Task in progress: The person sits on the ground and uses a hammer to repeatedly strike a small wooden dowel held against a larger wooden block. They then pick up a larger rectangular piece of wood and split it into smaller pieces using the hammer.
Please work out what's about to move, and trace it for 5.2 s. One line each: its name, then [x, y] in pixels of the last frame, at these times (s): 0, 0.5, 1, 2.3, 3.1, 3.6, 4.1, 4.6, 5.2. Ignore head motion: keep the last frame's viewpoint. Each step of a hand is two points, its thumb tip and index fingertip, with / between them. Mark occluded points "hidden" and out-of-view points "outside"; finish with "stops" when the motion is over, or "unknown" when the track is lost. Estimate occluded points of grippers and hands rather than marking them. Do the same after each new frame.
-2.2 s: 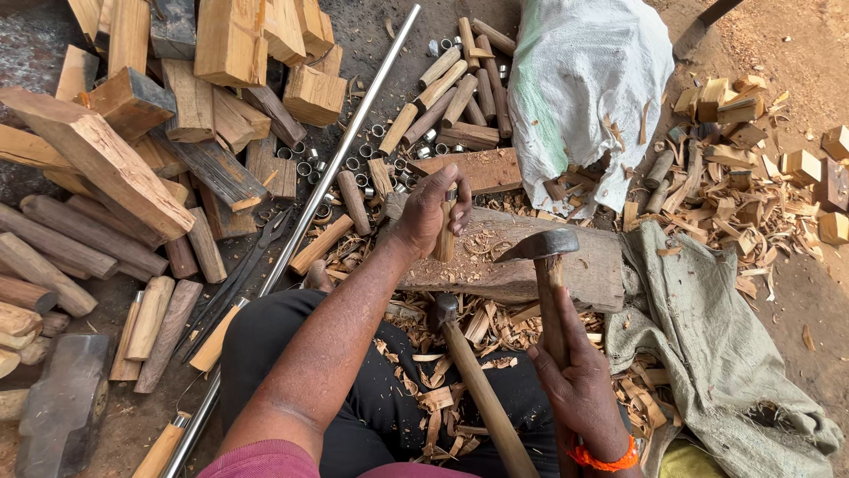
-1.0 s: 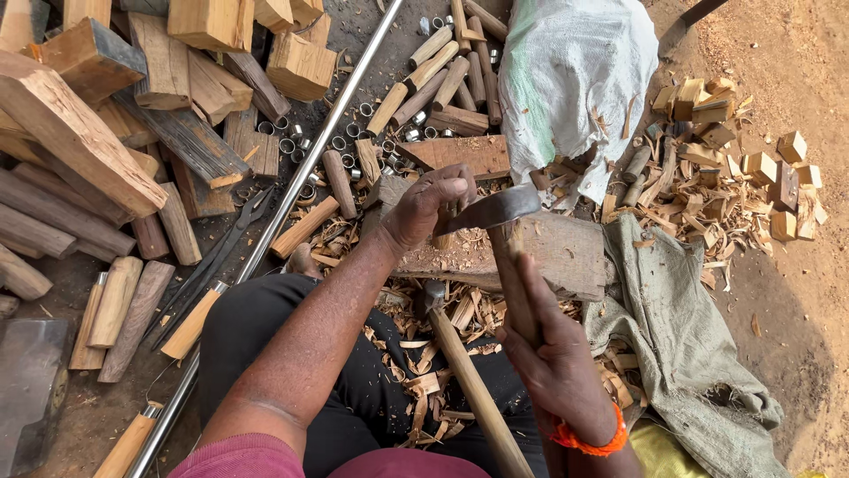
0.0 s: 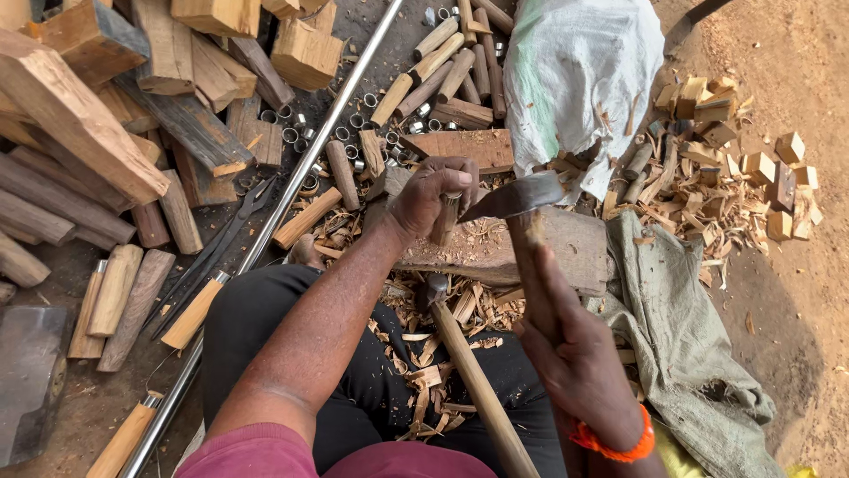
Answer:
adze-like hammer with wooden handle: [535, 268] [542, 277] [566, 281] [647, 250] [660, 244] [650, 254] [642, 246] [664, 251] [616, 243]
small wooden dowel with metal ferrule: [444, 219] [448, 217] [442, 217] [490, 173] [494, 171] [484, 174] [487, 169] [486, 166] [492, 169]
left hand: [464, 180]/[460, 200] [467, 178]/[464, 194] [461, 174]/[457, 190] [511, 142]/[499, 145] [523, 142]/[502, 142] [507, 130]/[501, 139] [519, 137]/[494, 138] [507, 120]/[505, 134] [517, 136]/[503, 136]
right hand: [516, 334]/[544, 252] [522, 338]/[555, 260] [545, 339]/[587, 262] [593, 291]/[668, 220] [617, 306]/[691, 244] [603, 317]/[665, 256] [597, 303]/[664, 239] [615, 309]/[685, 249] [578, 291]/[634, 224]

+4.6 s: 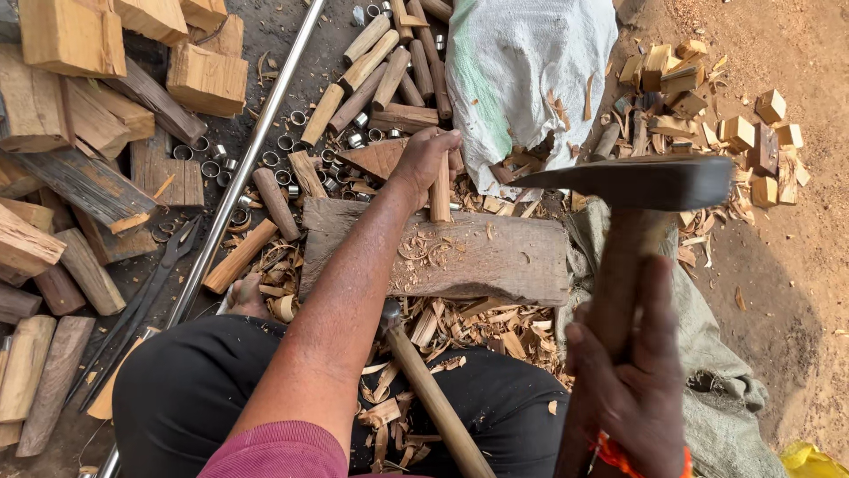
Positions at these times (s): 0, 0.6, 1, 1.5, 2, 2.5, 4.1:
adze-like hammer with wooden handle: [626, 276] [571, 274] [628, 283] [615, 285] [619, 275] [558, 278] hidden
small wooden dowel with metal ferrule: [439, 185] [446, 188] [438, 185] [443, 186] [438, 186] [437, 190] outside
left hand: [460, 132]/[461, 145] [472, 147]/[459, 147] [455, 141]/[457, 144] [473, 144]/[457, 145] [454, 138]/[454, 145] [449, 146]/[446, 151] outside
right hand: [577, 344]/[649, 273] [535, 328]/[588, 252] [572, 342]/[652, 267] [559, 342]/[634, 269] [555, 333]/[621, 261] [516, 319]/[564, 241] unknown

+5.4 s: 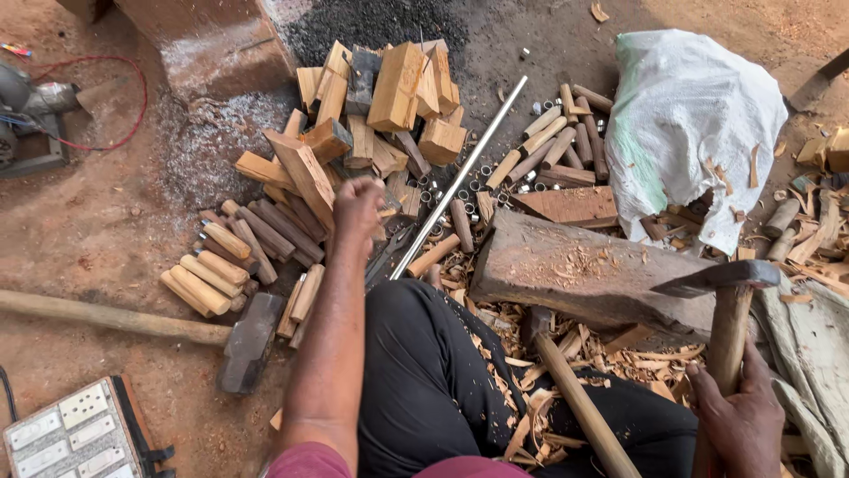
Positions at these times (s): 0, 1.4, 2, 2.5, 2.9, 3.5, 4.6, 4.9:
adze-like hammer with wooden handle: [728, 339] hidden [750, 332] [735, 349] [715, 338] [707, 342] [719, 339] [716, 339]
thick rectangular wood block with dark end: [443, 141] [443, 141] [460, 119] [474, 118] [509, 102] [555, 244] [562, 246] [572, 245]
left hand: [385, 184]/[378, 178] [456, 134]/[446, 158] [486, 144]/[465, 137] [473, 132]/[475, 119] [498, 101]/[488, 86] [476, 266]/[511, 253] [518, 287]/[525, 219] [524, 283]/[537, 209]

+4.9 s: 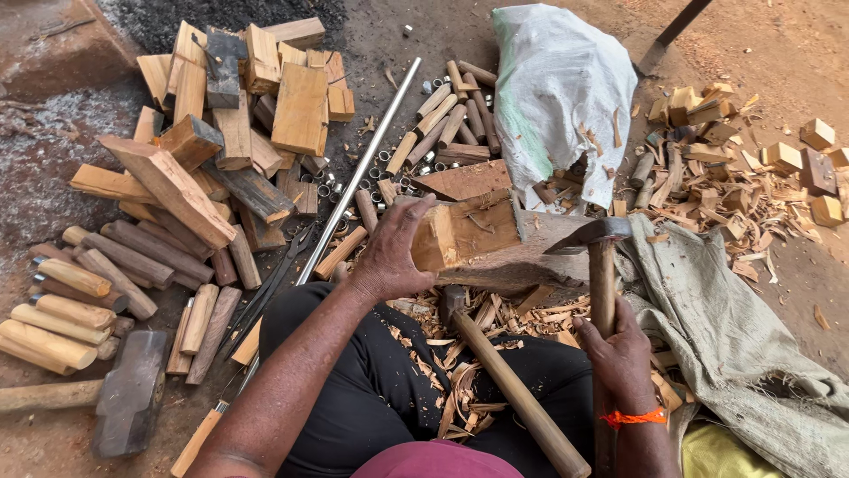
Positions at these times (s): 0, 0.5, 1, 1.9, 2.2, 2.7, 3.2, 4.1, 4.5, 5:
adze-like hammer with wooden handle: [604, 299] [597, 304] [755, 286] [605, 244] outside [573, 241] [616, 208] [651, 331] [640, 337] [676, 301]
thick rectangular wood block with dark end: [467, 231] [502, 227] [491, 201] [488, 220] [489, 220] [494, 219] [503, 220] [566, 246] [582, 259] [517, 239]
left hand: [430, 274]/[432, 197] [521, 236]/[550, 172] [500, 158]/[505, 140] [502, 174]/[511, 162] [503, 174]/[512, 161] [497, 167]/[506, 155] [504, 172]/[516, 165] [520, 254]/[536, 229] [528, 289]/[543, 254] [480, 253]/[476, 223]
right hand: [575, 321]/[603, 296] [575, 339]/[618, 282] [696, 384]/[784, 301] [586, 309]/[624, 230] [687, 339]/[787, 272] [576, 313]/[592, 240] [612, 268]/[633, 190] [628, 339]/[665, 293] [615, 340]/[652, 301] [657, 357]/[715, 296]

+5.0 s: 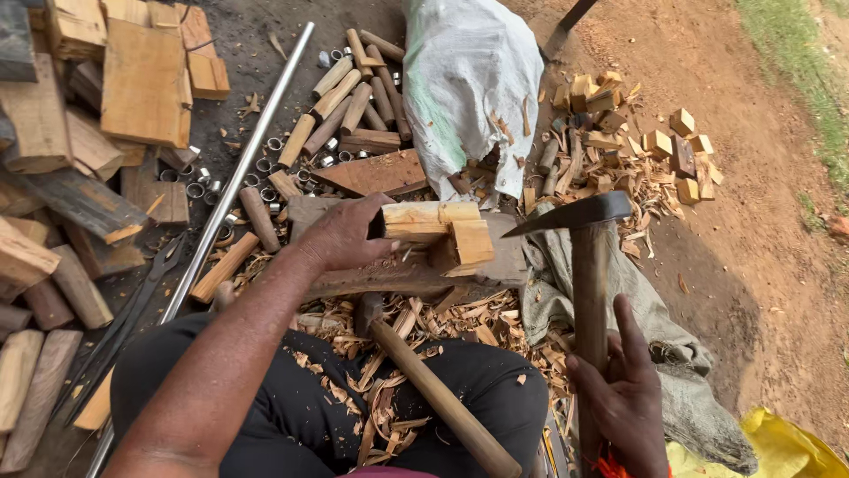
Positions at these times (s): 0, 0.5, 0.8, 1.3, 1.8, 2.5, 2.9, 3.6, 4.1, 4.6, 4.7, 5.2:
adze-like hammer with wooden handle: [590, 299] [545, 254] [745, 460] [524, 282] [558, 293] [505, 287] [517, 290] [527, 334] [518, 345] stops
thick rectangular wood block with dark end: [434, 232] [427, 224] [422, 219] [435, 226] [441, 225] [438, 215] [448, 182] [369, 226] [373, 220] [371, 208] [373, 209] [332, 181]
small tan wood offcut chunk: hidden hidden hidden hidden hidden hidden [451, 243] [451, 243] [397, 302] [383, 294] [383, 293] [449, 359]
left hand: [393, 250]/[387, 214] [384, 241]/[376, 205] [377, 226]/[368, 199] [435, 224]/[429, 183] [444, 218]/[452, 182] [429, 212]/[435, 173] [441, 191]/[429, 148] [346, 248]/[320, 219] [351, 236]/[320, 224] [354, 214]/[329, 218] [353, 211]/[326, 211] [323, 187]/[297, 187]
right hand: [573, 357]/[625, 293] [526, 316]/[564, 239] [844, 390]/[834, 382] [512, 338]/[551, 272] [532, 344]/[579, 275] [483, 339]/[509, 278] [479, 319]/[520, 258] [510, 325]/[527, 279] [391, 332]/[397, 277] [389, 323]/[401, 276] [381, 322]/[406, 281] [464, 392]/[463, 350]

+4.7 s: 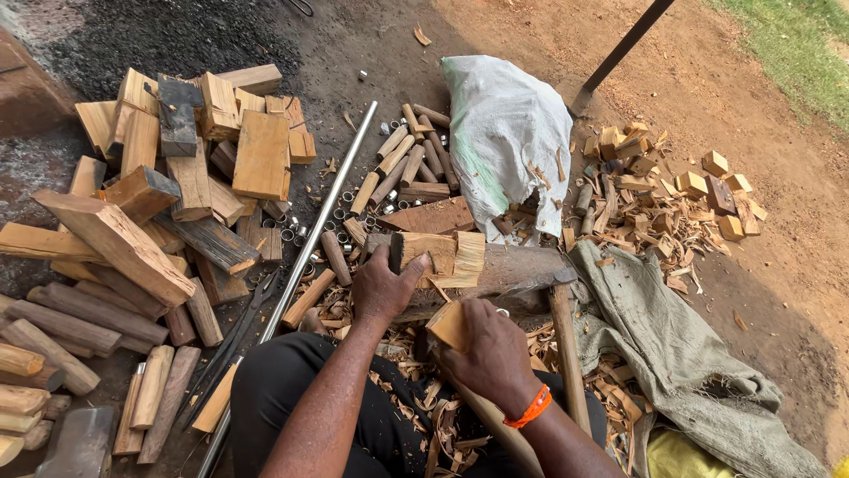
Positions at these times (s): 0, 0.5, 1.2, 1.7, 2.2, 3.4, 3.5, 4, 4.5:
adze-like hammer with wooden handle: [566, 348] [566, 348] [579, 365] [580, 339] [536, 315] [590, 296] [702, 157] [503, 322] [608, 307]
thick rectangular wood block with dark end: [438, 258] [407, 235] [442, 264] [458, 269] [453, 276] [460, 269] [459, 268] [462, 278] [453, 276]
small tan wood offcut chunk: [450, 325] [504, 386] [655, 222] stops
left hand: [423, 258]/[399, 260] [402, 239]/[379, 240] [435, 280]/[441, 213] [478, 315]/[444, 228] [480, 307]/[430, 257] [471, 303]/[427, 252] [470, 306]/[427, 254] [474, 314]/[426, 255] [473, 314]/[433, 248]
right hand: [449, 349]/[470, 314] [523, 413]/[519, 377] [558, 381]/[580, 329] [567, 406]/[585, 338] [539, 380]/[559, 296] [582, 363]/[637, 272] [642, 376]/[742, 283] [518, 369]/[518, 301] [590, 368]/[640, 301]

